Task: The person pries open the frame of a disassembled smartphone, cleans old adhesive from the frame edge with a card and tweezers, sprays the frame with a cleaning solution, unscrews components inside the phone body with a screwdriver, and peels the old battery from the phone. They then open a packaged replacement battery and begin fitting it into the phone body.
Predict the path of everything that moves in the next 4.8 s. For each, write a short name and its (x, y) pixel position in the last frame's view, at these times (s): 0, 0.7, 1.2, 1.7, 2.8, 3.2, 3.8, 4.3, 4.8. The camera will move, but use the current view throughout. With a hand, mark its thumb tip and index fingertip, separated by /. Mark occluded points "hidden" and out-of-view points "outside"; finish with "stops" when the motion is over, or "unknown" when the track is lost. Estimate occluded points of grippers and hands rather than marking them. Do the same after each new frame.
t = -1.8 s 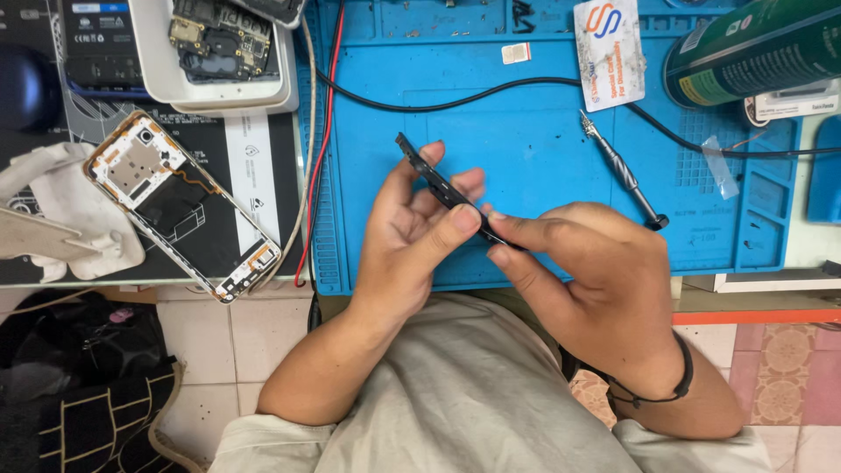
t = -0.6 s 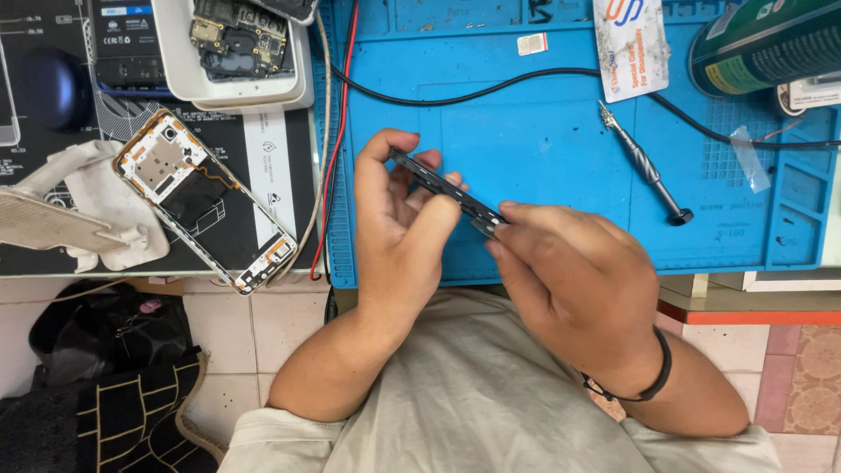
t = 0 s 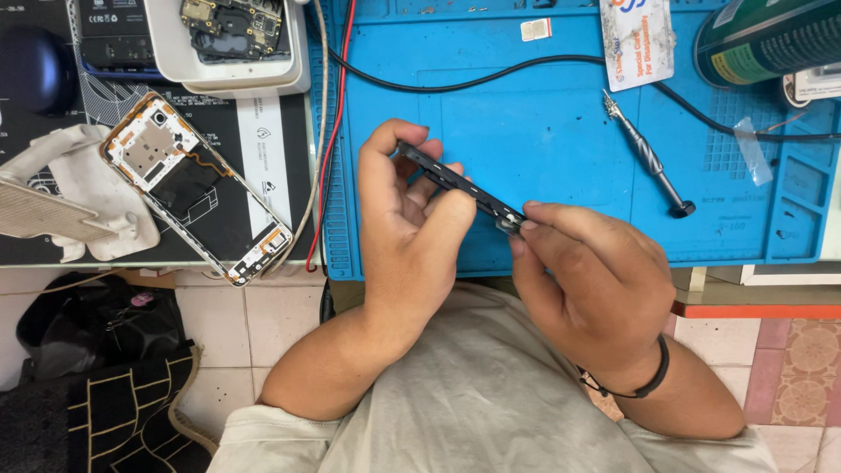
black smartphone body: (476, 197) (474, 205) (488, 187) (488, 184) (511, 200) (517, 190) (515, 187) (520, 194) (511, 197)
thin metal opening pick: (509, 225) (505, 224) (540, 221) (530, 210) (561, 205) (594, 199) (605, 189) (580, 206) (551, 224)
left hand: (461, 193)/(421, 128) (459, 204)/(424, 140) (482, 199)/(419, 102) (541, 224)/(452, 120) (565, 230)/(478, 149) (583, 221)/(486, 129) (587, 212)/(489, 119) (582, 228)/(500, 144) (555, 235)/(490, 151)
right hand: (524, 234)/(533, 231) (511, 234)/(519, 209) (544, 216)/(557, 207) (535, 216)/(560, 205) (555, 207)/(579, 199) (612, 201)/(623, 192) (622, 196)/(645, 184) (585, 210)/(609, 208) (561, 227)/(583, 220)

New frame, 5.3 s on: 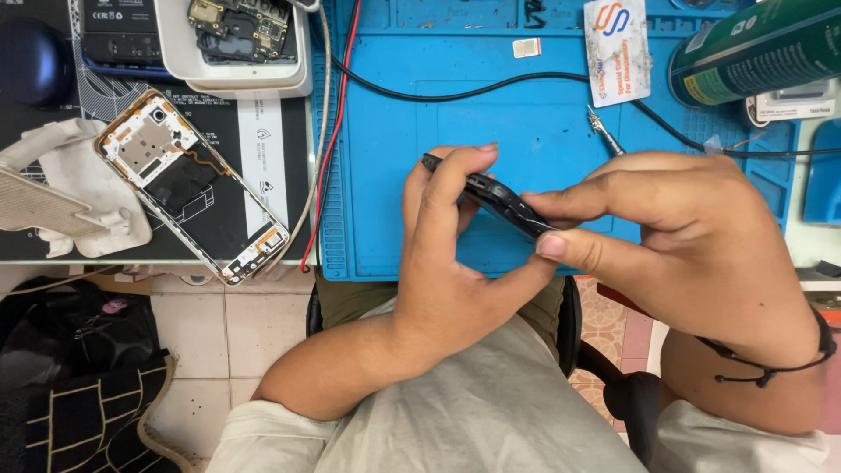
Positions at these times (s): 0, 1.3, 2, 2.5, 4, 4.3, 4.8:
black smartphone body: (499, 202) (489, 217) (475, 228) (476, 219) (486, 226) (486, 226) (472, 222)
thin metal opening pick: (543, 226) (528, 244) (507, 247) (488, 246) (510, 243) (502, 238) (486, 225)
left hand: (548, 241)/(485, 159) (537, 260)/(482, 175) (514, 260)/(463, 181) (461, 221)/(416, 149) (465, 227)/(414, 169) (463, 229)/(412, 165) (439, 218)/(400, 157)
right hand: (549, 248)/(542, 201) (542, 262)/(550, 241) (524, 267)/(535, 243) (505, 250)/(520, 242) (513, 256)/(526, 243) (514, 255)/(534, 242) (503, 250)/(506, 226)

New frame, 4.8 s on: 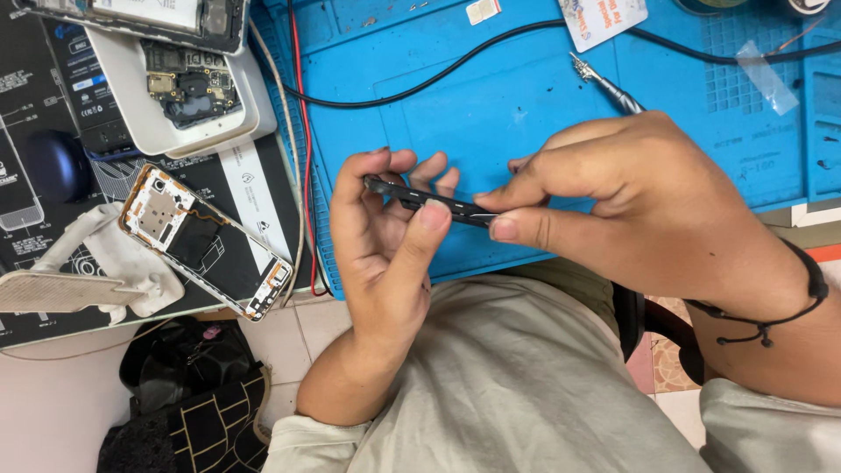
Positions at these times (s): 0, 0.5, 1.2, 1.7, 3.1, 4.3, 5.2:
black smartphone body: (470, 214) (464, 211) (470, 210) (473, 214) (457, 192) (463, 213) (459, 217)
thin metal opening pick: (485, 215) (475, 210) (484, 225) (511, 234) (478, 191) (496, 228) (485, 221)
left hand: (438, 216)/(385, 164) (435, 215)/(378, 152) (430, 212)/(366, 156) (432, 220)/(365, 166) (413, 189)/(347, 137) (416, 214)/(353, 164) (417, 213)/(363, 161)
right hand: (507, 238)/(507, 211) (494, 222)/(507, 206) (498, 233)/(514, 223) (515, 240)/(535, 231) (505, 211)/(497, 186) (511, 235)/(522, 221) (502, 227)/(507, 217)

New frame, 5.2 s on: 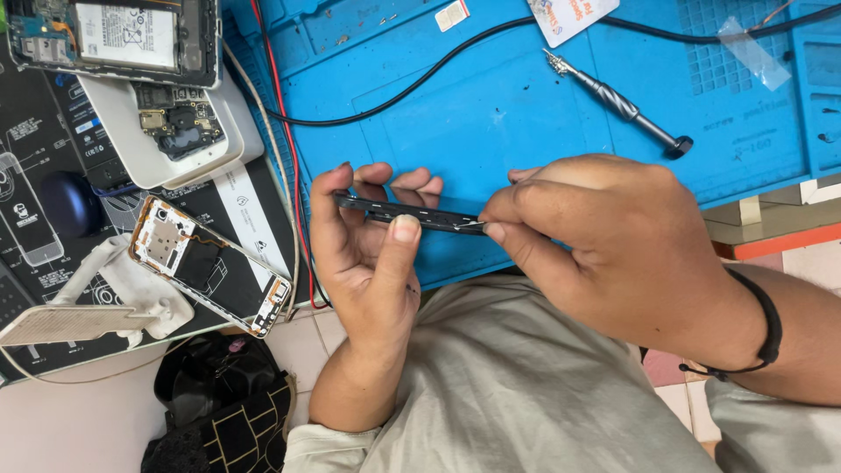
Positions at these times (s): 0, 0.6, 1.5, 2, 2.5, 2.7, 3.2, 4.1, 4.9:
black smartphone body: (449, 222) (456, 220) (439, 219) (441, 226) (432, 231) (430, 231) (428, 206) (464, 222) (465, 210)
thin metal opening pick: (474, 225) (483, 236) (425, 238) (436, 250) (434, 244) (434, 242) (417, 220) (658, 150) (747, 79)
left hand: (410, 221)/(352, 174) (373, 216)/(346, 168) (405, 225)/(373, 180) (453, 240)/(395, 186) (458, 248)/(399, 200) (456, 246)/(398, 200) (439, 226)/(374, 166) (391, 222)/(361, 183) (388, 211)/(358, 175)
right hand: (491, 229)/(495, 219) (503, 227)/(521, 217) (452, 230)/(462, 220) (464, 252)/(469, 234) (475, 246)/(463, 227) (476, 246)/(462, 229) (451, 226)/(454, 210) (692, 172)/(713, 171) (713, 140)/(735, 122)

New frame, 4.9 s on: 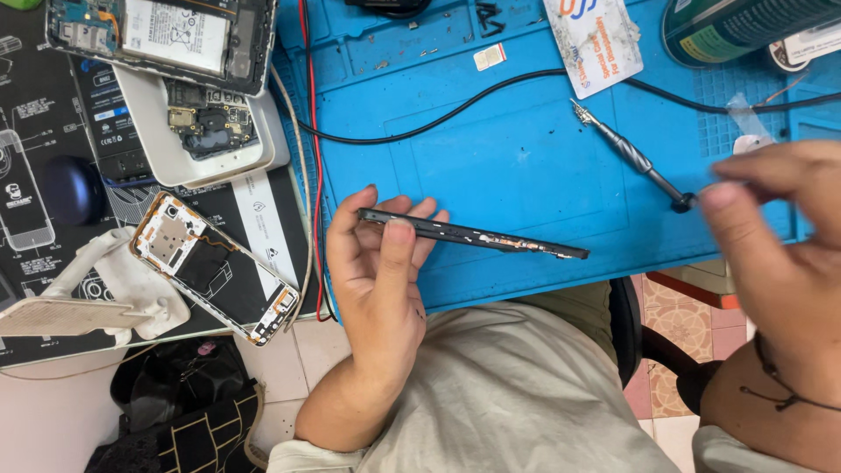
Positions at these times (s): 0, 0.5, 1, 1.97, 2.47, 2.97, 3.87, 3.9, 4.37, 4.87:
black smartphone body: (473, 236) (462, 242) (498, 246) (503, 248) (493, 236) (480, 222) (490, 209) (489, 209) (487, 210) (495, 213)
green and white flat pry tool: hidden hidden hidden outside outside (692, 61) (734, 285) (712, 282) (612, 311) (591, 327)
left hand: (399, 230)/(371, 192) (419, 233)/(377, 192) (469, 246)/(425, 201) (477, 247)/(435, 201) (460, 232)/(423, 191) (440, 214)/(401, 177) (460, 202)/(405, 156) (461, 202)/(406, 156) (493, 208)/(433, 159) (505, 221)/(441, 170)
right hand: (708, 197)/(729, 183) (630, 223)/(636, 186) outside outside outside outside (640, 271)/(669, 210) (627, 266)/(661, 211) (556, 251)/(567, 241) (548, 259)/(543, 250)

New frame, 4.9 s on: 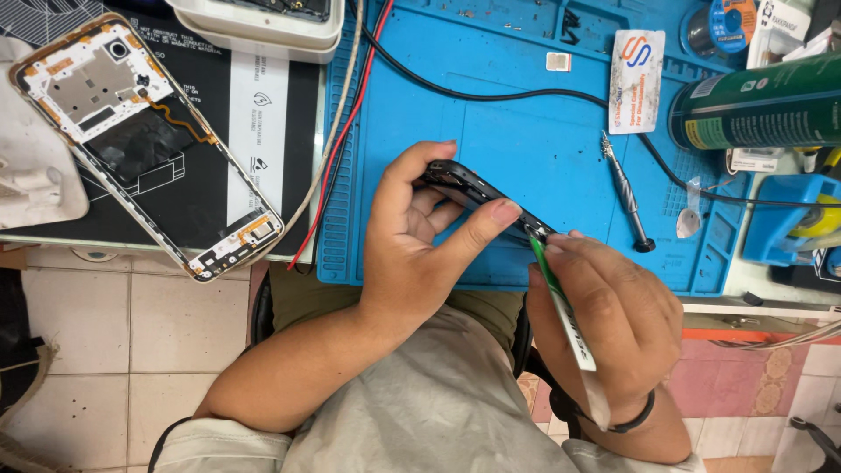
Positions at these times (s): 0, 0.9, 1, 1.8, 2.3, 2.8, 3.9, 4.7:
black smartphone body: (497, 208) (513, 210) (516, 215) (468, 214) (457, 216) (453, 221) (463, 225) (469, 219)
green and white flat pry tool: (572, 328) (589, 266) (584, 273) (583, 219) (558, 217) (536, 212) (612, 279) (574, 316)
left hand: (504, 218)/(456, 148) (520, 224)/(474, 166) (516, 223)/(468, 164) (489, 246)/(421, 168) (448, 224)/(404, 158) (435, 225)/(395, 158) (437, 221)/(391, 155) (445, 221)/(395, 154)
right hand: (536, 262)/(554, 251) (546, 262)/(567, 235) (542, 268)/(561, 234) (518, 242)/(523, 231) (500, 246)/(507, 236) (489, 244)/(501, 237) (548, 272)/(554, 242) (526, 279)/(541, 246)

